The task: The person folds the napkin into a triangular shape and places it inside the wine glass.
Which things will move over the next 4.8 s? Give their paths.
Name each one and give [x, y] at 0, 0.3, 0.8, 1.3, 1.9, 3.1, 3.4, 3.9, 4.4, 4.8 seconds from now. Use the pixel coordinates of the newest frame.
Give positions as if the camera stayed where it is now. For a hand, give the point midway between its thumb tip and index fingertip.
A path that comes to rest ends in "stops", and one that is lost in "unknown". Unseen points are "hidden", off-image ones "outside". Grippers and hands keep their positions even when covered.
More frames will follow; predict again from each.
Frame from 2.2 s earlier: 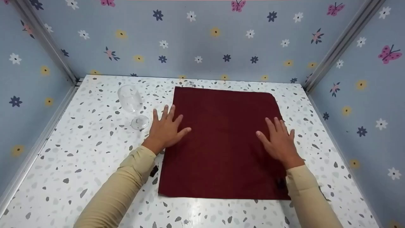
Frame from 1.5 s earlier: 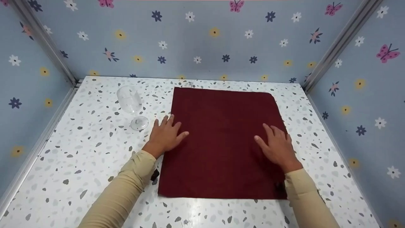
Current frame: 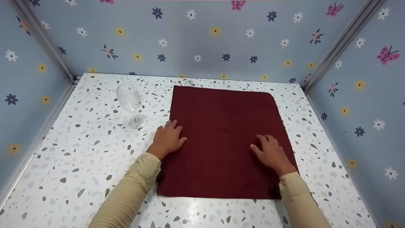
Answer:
right hand: [250, 138] [251, 141] [252, 145] [253, 148] [254, 151] [254, 140] [254, 134] [254, 131] [253, 126] [254, 124]

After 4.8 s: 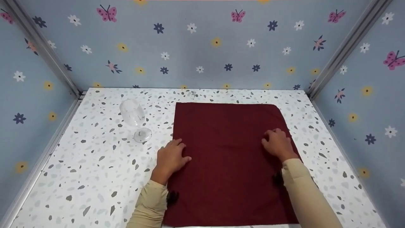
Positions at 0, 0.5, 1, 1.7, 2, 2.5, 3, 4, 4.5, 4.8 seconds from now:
right hand: [259, 134] [262, 132] [266, 128] [268, 125] [269, 123] [269, 124] [270, 120] stops

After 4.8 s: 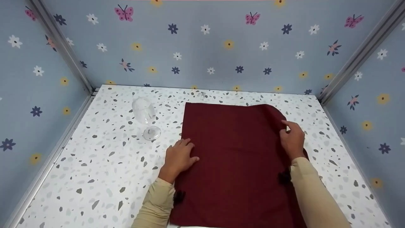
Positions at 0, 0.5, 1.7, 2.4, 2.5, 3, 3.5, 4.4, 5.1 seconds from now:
right hand: [279, 121] [275, 122] [270, 127] [266, 129] [265, 129] [263, 129] [262, 132] [260, 135] [255, 138]

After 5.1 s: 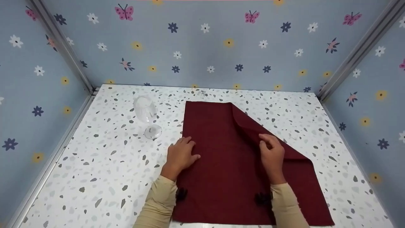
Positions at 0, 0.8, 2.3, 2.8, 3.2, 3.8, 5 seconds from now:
right hand: [256, 135] [251, 140] [240, 145] [235, 147] [231, 149] [226, 153] [220, 157]

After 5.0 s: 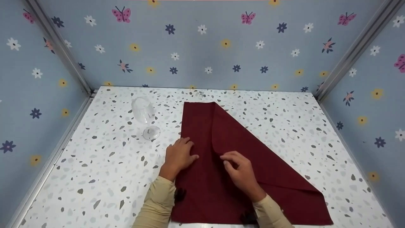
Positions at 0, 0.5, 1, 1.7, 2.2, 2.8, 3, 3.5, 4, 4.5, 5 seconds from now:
dark red cloth napkin: [233, 167] [233, 168] [232, 168] [232, 169] [232, 170] [232, 171] [231, 171] [231, 172] stops
right hand: [218, 157] [215, 158] [212, 161] [207, 166] [203, 169] [198, 174] [196, 177] [192, 182] [189, 188] [187, 193] [185, 195]

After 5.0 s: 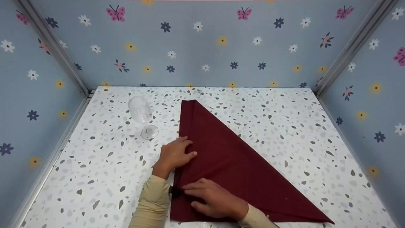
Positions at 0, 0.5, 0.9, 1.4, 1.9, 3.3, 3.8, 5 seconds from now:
dark red cloth napkin: [228, 173] [228, 174] [227, 174] [227, 174] [227, 175] [226, 177] [225, 177] [221, 179]
right hand: [183, 194] [183, 198] [181, 194] [177, 193] [176, 195] [168, 207] [168, 212] [164, 218]

